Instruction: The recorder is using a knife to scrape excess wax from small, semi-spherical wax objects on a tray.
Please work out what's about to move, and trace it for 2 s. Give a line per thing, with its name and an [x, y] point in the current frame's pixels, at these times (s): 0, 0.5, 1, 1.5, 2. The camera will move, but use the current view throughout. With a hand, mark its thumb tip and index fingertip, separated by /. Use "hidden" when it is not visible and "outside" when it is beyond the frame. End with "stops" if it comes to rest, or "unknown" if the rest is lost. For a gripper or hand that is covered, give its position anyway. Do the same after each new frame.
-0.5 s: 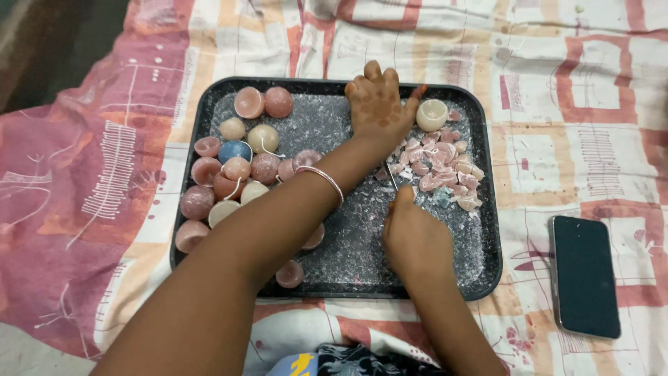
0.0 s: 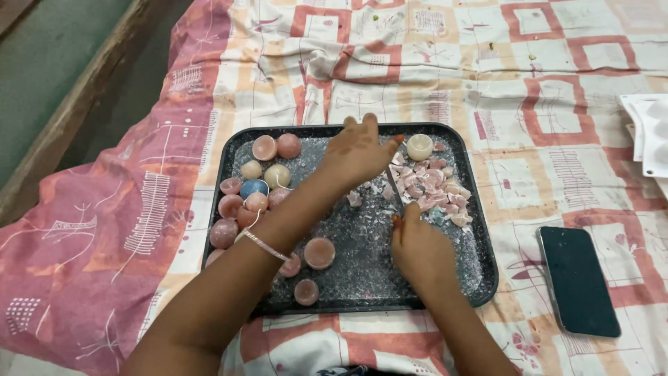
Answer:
small steel knife: [398, 198] [399, 186] [371, 201] [436, 197] [395, 201]
pile of pink wax shavings: [430, 190] [420, 178] [424, 178] stops
left hand: [399, 136]/[365, 119] [350, 138]/[341, 141] [349, 137]/[341, 143] [360, 152]/[352, 149] [353, 173]/[359, 156]
right hand: [396, 220]/[412, 220] [400, 214]/[412, 203] [376, 229]/[385, 214] [440, 231]/[453, 224] [403, 233]/[412, 220]

